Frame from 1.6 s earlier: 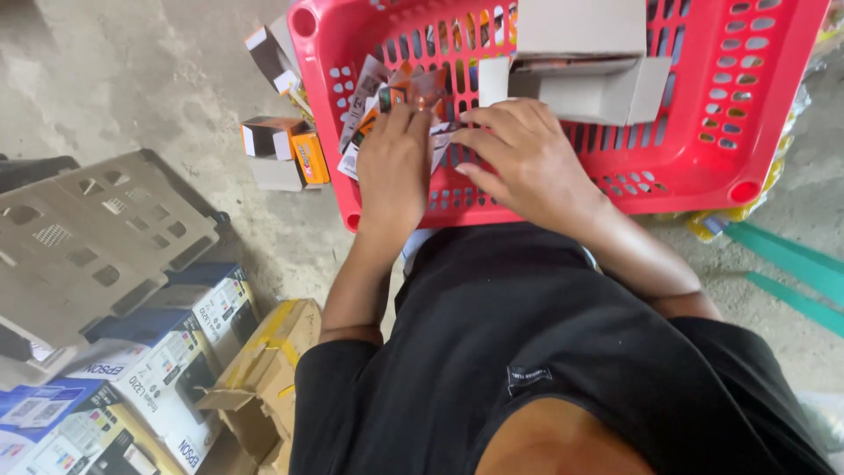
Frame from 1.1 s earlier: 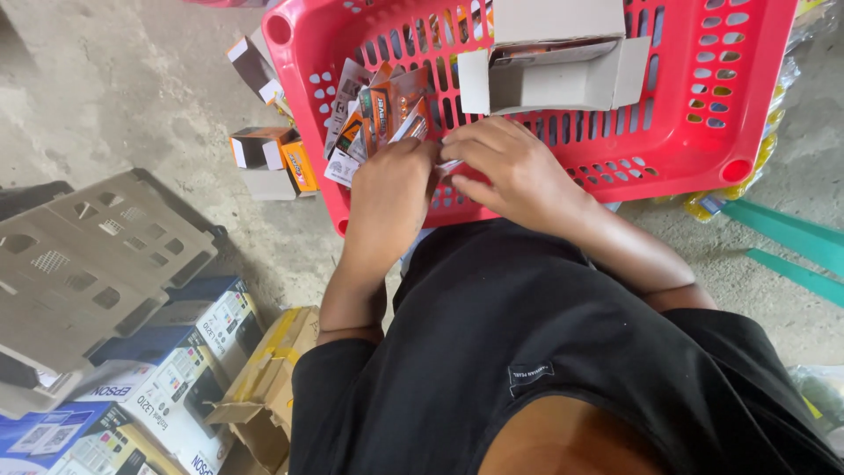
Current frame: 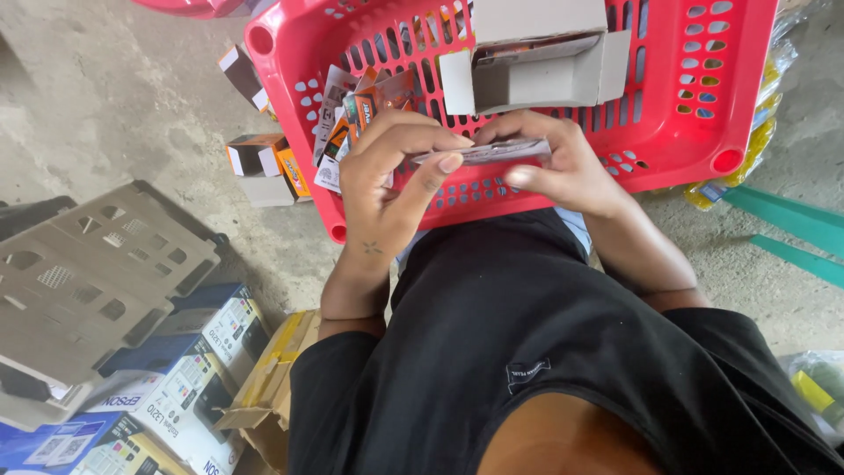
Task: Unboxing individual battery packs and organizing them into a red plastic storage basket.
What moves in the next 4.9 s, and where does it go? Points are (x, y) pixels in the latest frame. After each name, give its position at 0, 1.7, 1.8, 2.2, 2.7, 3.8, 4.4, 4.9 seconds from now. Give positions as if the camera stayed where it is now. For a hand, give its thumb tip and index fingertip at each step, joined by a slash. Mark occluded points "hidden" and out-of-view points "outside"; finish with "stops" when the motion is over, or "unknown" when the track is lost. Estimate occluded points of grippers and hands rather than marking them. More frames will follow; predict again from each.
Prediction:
orange battery blister pack: (481, 153) (589, 131) (585, 104) outside (766, 159) outside (728, 33) (551, 6)
left hand: (455, 155)/(456, 145) (581, 74)/(591, 19) (589, 52)/outside outside (755, 102)/(770, 59) outside (773, 35)/outside (527, 23)/outside
right hand: (516, 175)/(485, 141) (651, 113)/(671, 63) (708, 117)/(716, 62) unknown

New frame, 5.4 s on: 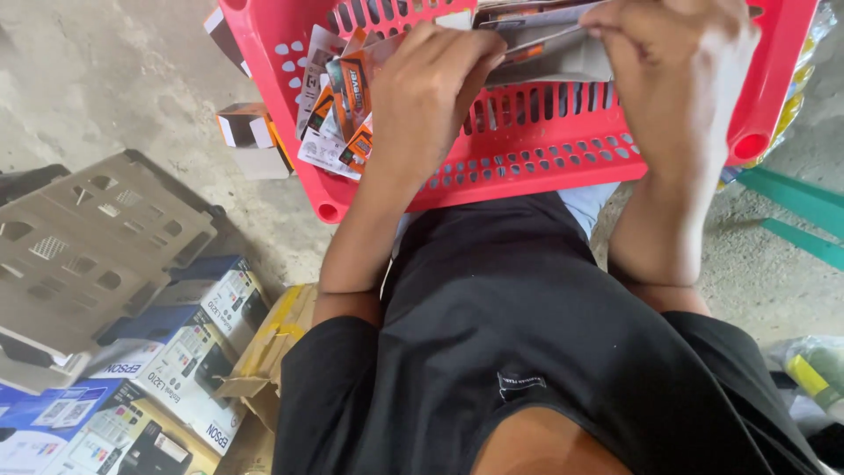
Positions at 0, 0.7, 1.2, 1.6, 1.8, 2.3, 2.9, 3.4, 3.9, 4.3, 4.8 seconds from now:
red plastic basket: (514, 79) (514, 79) (514, 79) (514, 79) (514, 79) (514, 79) (514, 79) (514, 79) (514, 79) (556, 21) (460, 54)
open cardboard battery box: (543, 46) (525, 48) (502, 52) (525, 44) (577, 36) (547, 46) (555, 16) (569, 18) (569, 26) outside outside
orange battery blister pack: (541, 42) (521, 26) hidden hidden hidden hidden hidden hidden hidden hidden hidden
orange battery blister pack: (367, 139) (367, 139) (379, 73) (372, 94) (478, 104) (566, 31) outside (568, 21) (562, 36) outside hidden
left hand: (499, 54)/(495, 40) (482, 47)/(497, 8) (404, 77)/(390, 47) (384, 102)/(364, 76) (419, 44)/(422, 43) (528, 77)/(515, 8) (502, 34)/(502, 5) (507, 60)/(509, 6) (503, 70)/(509, 14) (352, 42)/outside (223, 119)/(124, 61)

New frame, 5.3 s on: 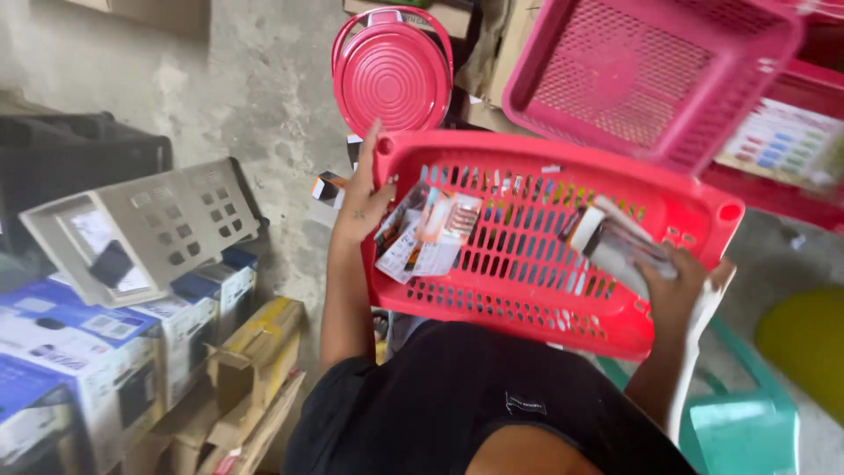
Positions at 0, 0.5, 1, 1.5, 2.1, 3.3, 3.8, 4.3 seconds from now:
red plastic basket: (541, 237) (543, 220) (537, 219) (538, 207) (515, 224) (523, 254) (523, 265) (523, 265)
open cardboard battery box: (617, 244) (632, 226) (640, 211) (640, 194) (599, 229) (588, 232) (597, 233) (589, 244)
left hand: (386, 191)/(374, 123) (377, 154)/(359, 101) (374, 159)/(360, 137) (371, 158)/(358, 141) (378, 177)/(358, 116) (394, 192)/(381, 142) (564, 236)/(588, 217) (526, 239)/(531, 223)
right hand: (636, 265)/(662, 251) (638, 255)/(670, 243) (651, 257)/(672, 237) (657, 237)/(680, 220) (617, 247)/(651, 229) (621, 257)/(633, 243) (613, 248)/(633, 234) (617, 271)/(636, 255)

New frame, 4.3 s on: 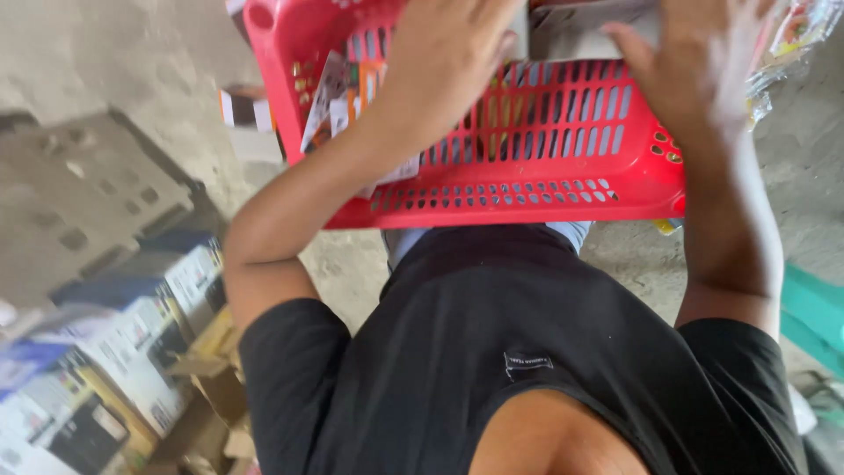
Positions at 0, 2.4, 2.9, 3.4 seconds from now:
open cardboard battery box: (587, 29) (552, 63) (572, 44) (572, 44)
orange battery blister pack: hidden (375, 118) (410, 139) (571, 100)
right hand: (637, 50)/(665, 9) (634, 60)/(644, 56) (572, 102)/(573, 80) (640, 106)/(618, 73)

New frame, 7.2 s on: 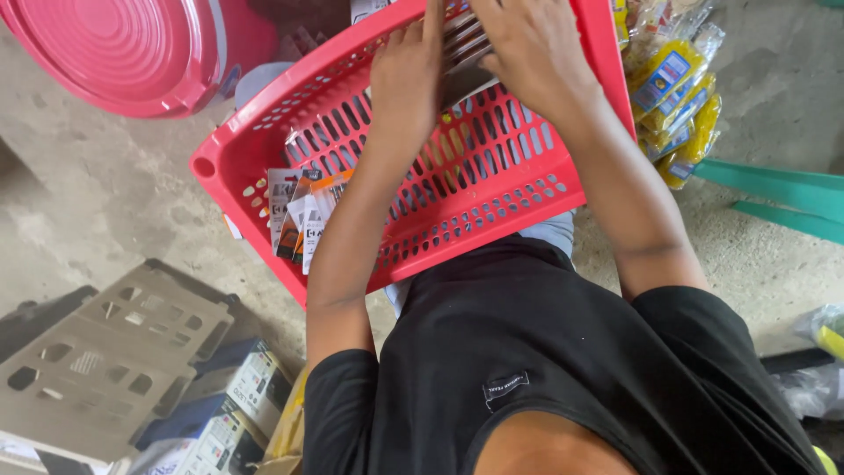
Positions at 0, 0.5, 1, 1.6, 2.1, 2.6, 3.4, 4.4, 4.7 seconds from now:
open cardboard battery box: (464, 59) (470, 62) (476, 56) (431, 40) (431, 40) (431, 40) (412, 8) (451, 20) (458, 13)
orange battery blister pack: (336, 195) (336, 195) (336, 195) (340, 187) (355, 195) (367, 135) (411, 53) (433, 33) (440, 32)
left hand: (426, 56)/outside (435, 87)/outside (456, 93)/outside (304, 205)/(269, 175) (295, 211)/(273, 183) (305, 149)/(284, 115) (376, 75)/(369, 32) (420, 61)/(416, 39) (402, 48)/(415, 37)
right hand: (487, 61)/outside (489, 67)/outside (501, 70)/outside (347, 205)/(314, 183) (333, 202)/(286, 168) (334, 181)/(291, 94) (459, 31)/(450, 19) (495, 72)/(488, 42) (499, 79)/(491, 59)

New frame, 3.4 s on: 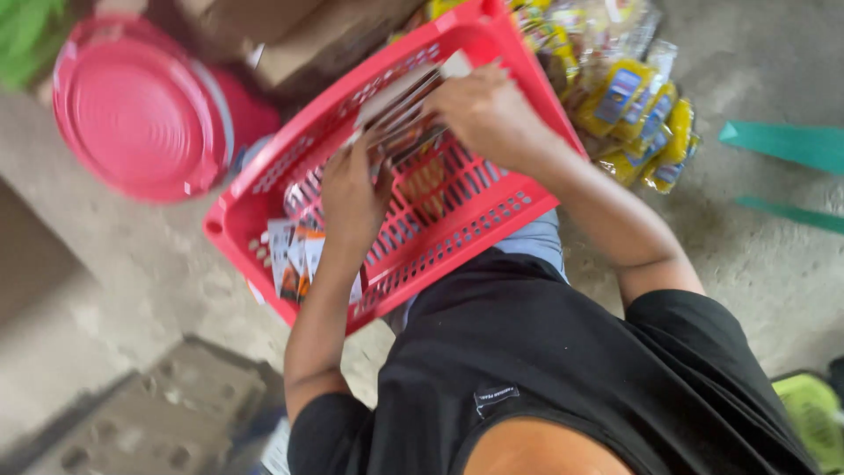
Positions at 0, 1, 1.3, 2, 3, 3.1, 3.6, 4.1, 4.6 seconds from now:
open cardboard battery box: (406, 108) (438, 110) (443, 104) (451, 107) (435, 106) (427, 109) (431, 127) (411, 133) (417, 150)
orange battery blister pack: (411, 139) (439, 134) (441, 131) hidden hidden hidden hidden hidden hidden
left hand: (385, 162)/(375, 133) (417, 145)/(412, 130) (402, 138)/(411, 129) (439, 147)/(424, 104) (435, 122)/(428, 84) (443, 128)/(424, 84) (433, 146)/(398, 106) (412, 163)/(372, 132) (383, 183)/(361, 170)
right hand: (443, 118)/(435, 112) (479, 141)/(468, 121) (483, 146)/(473, 133) (476, 132)/(475, 133) (464, 120)/(462, 110) (461, 113)/(455, 100) (445, 137)/(435, 120) (430, 148)/(423, 136) (445, 162)/(428, 148)

